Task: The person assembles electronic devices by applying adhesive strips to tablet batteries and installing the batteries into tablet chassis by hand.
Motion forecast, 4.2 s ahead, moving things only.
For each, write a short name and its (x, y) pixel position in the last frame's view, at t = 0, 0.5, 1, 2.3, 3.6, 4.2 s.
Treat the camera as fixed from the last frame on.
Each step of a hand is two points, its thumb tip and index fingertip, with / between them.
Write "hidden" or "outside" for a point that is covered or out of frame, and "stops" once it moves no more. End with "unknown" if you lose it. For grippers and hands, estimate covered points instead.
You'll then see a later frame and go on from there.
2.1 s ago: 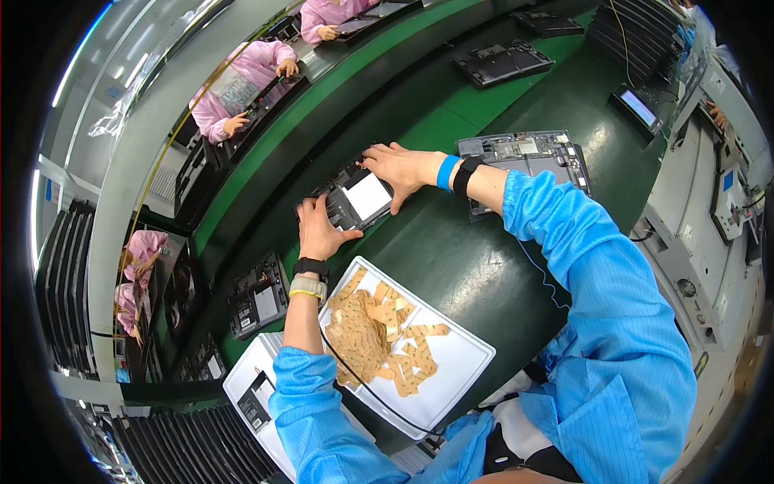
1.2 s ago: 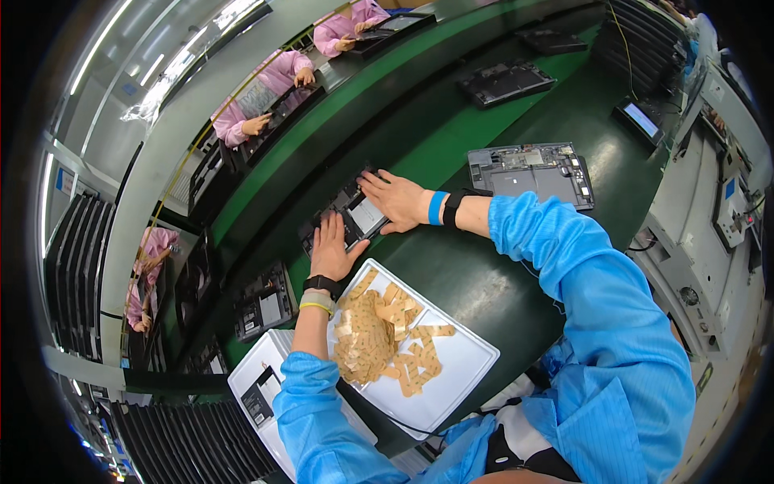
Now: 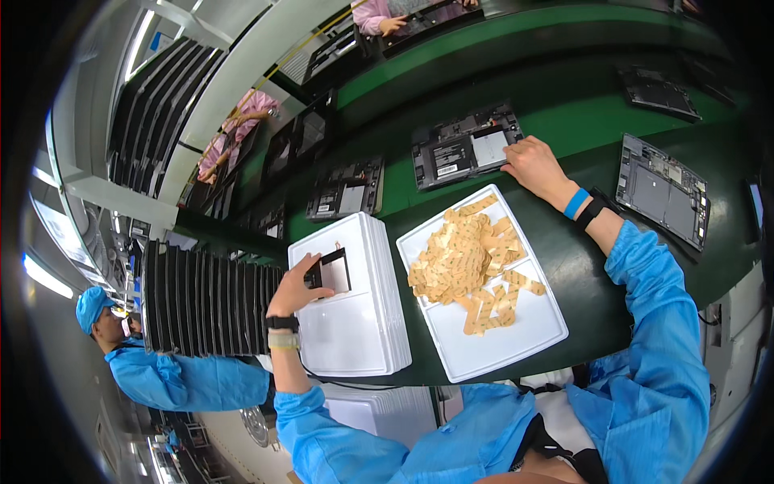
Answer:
black battery with white label: (327, 275) (334, 214) (444, 140) (438, 147) (375, 129) (413, 137)
open tablet chassis: (659, 92) (659, 92) (659, 92) (659, 92) (631, 95) (545, 114)
left hand: (332, 296)/(317, 258) (316, 209)/(310, 188) (429, 126)/(415, 105) (450, 129)/(435, 112) (359, 102)/(393, 94) (431, 104)/(439, 100)
right hand: (507, 165)/(510, 156) (469, 161)/(470, 158) (503, 128)/(492, 106) (470, 176)/(467, 164) (636, 90)/(641, 80) (589, 125)/(602, 114)

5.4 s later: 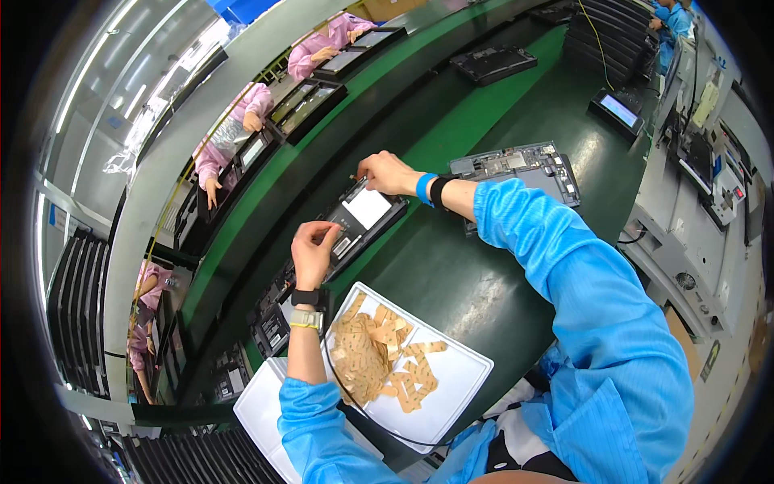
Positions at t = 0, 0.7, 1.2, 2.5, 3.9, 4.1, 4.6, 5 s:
black battery with white label: (356, 218) (350, 231) (341, 246) stops
black battery with white label: hidden hidden hidden (308, 459) (309, 465) (298, 452) (283, 336) (308, 294)
white plastic battery tray: (276, 423) (276, 423) (276, 423) outside outside stops
left hand: (339, 230)/(330, 225) (347, 269)/(315, 234) (359, 258)/(334, 230) (190, 464)/(185, 454) (326, 479)/(288, 456) (310, 462)/(284, 452) (283, 328)/(248, 301) (303, 284)/(280, 268)
right hand: (370, 187)/(362, 176) (387, 235)/(354, 197) (366, 258)/(344, 229) (389, 241)/(385, 239) (392, 246)/(387, 243) (386, 250)/(383, 247) (305, 295)/(287, 281) (318, 251)/(306, 242)

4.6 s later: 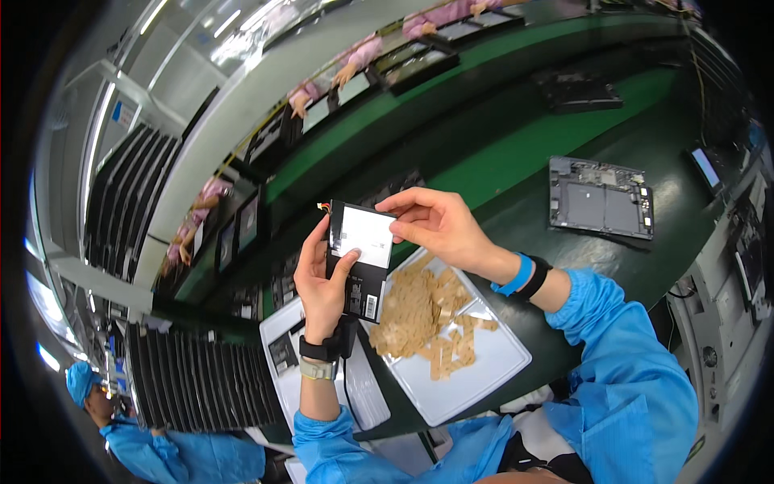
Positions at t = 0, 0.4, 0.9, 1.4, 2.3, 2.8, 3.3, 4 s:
black battery with white label: (359, 260) (395, 230) (354, 237) (354, 240) (295, 154) hidden hidden hidden
black battery with white label: (285, 351) (285, 351) (285, 351) (285, 351) (285, 351) (285, 351) (299, 340) (343, 243)
left hand: (357, 255)/(330, 218) (389, 219)/(370, 198) (338, 216)/(378, 213) (340, 214)/(382, 206) (293, 210)/(319, 206) (185, 218)/(222, 217) (306, 355)/(285, 324) (341, 239)/(318, 211)
right hand: (397, 228)/(383, 210) (419, 192)/(410, 180) (411, 218)/(394, 206) (409, 222)/(409, 229) (413, 241)/(418, 266) (408, 267)/(416, 283) (398, 278)/(408, 291) (408, 237)/(396, 204)

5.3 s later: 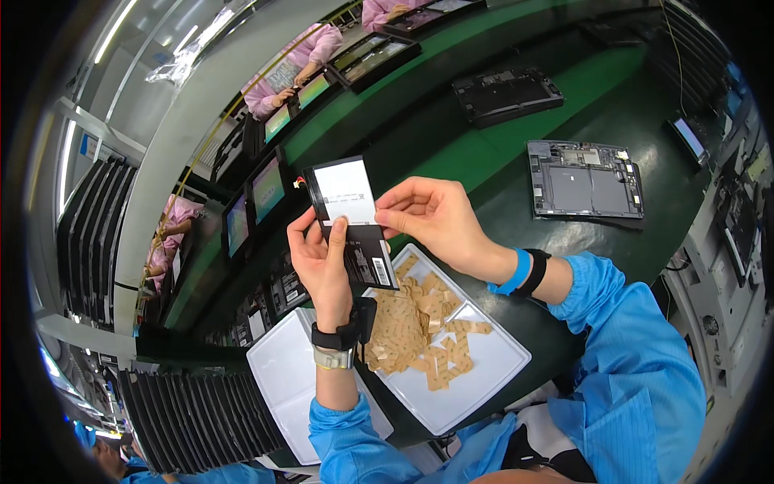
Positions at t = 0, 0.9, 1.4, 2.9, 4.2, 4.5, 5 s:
black battery with white label: (353, 224) (338, 235) (303, 243) (316, 247) (421, 166) (422, 158) (402, 184)
open tablet chassis: (508, 96) (508, 96) (508, 96) (428, 169) (357, 229) stops
tan adhesive backing strip: hidden (359, 235) (347, 251) hidden hidden hidden hidden
left hand: (345, 222)/(319, 208) (342, 223)/(326, 210) (287, 238)/(303, 218) (307, 237)/(303, 196) (408, 212)/(392, 192) (397, 210)/(384, 203) (380, 215)/(382, 215)
right hand: (381, 219)/(377, 208) (369, 256)/(366, 245) (378, 266)/(369, 259) (458, 169)/(469, 132) (455, 145)/(453, 127) (452, 143)/(450, 123) (428, 161)/(425, 143)

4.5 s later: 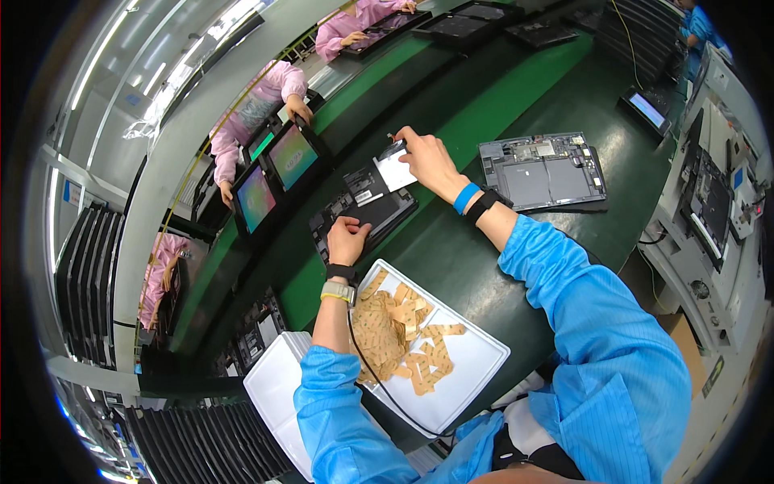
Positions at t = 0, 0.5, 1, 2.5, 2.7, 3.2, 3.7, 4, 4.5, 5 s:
black battery with white label: (380, 177) (366, 204) (353, 226) (325, 267) stops
white plastic battery tray: (293, 408) (293, 408) (293, 408) (293, 408) (301, 408) (270, 427) outside outside outside hidden
left hand: (366, 228)/(354, 224) (350, 236)/(352, 235) (355, 260)/(322, 223) (290, 319)/(276, 305) (263, 387)/(254, 392) (220, 444)/(227, 440) outside outside outside (325, 451)/(306, 433)
right hand: (407, 158)/(403, 139) (387, 178)/(382, 162) (368, 207)/(361, 190) (372, 236)/(363, 224) (356, 211)/(347, 206) (358, 211)/(349, 207) (366, 184)/(354, 185) (370, 183)/(358, 182) (369, 187)/(358, 188) (356, 239)/(351, 237)

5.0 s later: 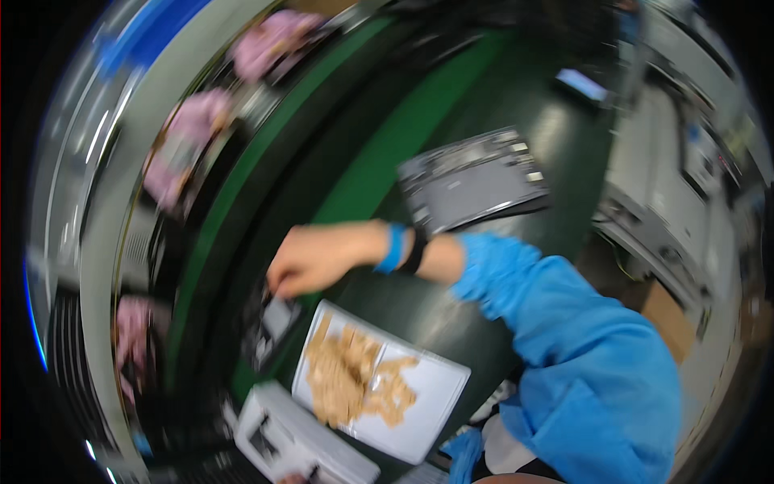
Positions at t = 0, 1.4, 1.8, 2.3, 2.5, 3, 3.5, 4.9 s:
black battery with white label: hidden (229, 298) (240, 308) (230, 302) (222, 323) (209, 306) hidden (187, 355)
left hand: outside/(302, 470) (228, 326)/(214, 314) (235, 316)/(222, 304) (244, 319)/(246, 295) (216, 325)/(229, 301) (225, 320)/(235, 299) (195, 333)/(206, 313) (156, 378)/(164, 334)
right hand: (285, 296)/(281, 293) (245, 317)/(241, 314) (242, 316)/(241, 314) (252, 325)/(244, 318) (258, 318)/(249, 317) (258, 349)/(259, 342) (265, 380)/(264, 366) (490, 163)/(501, 132)

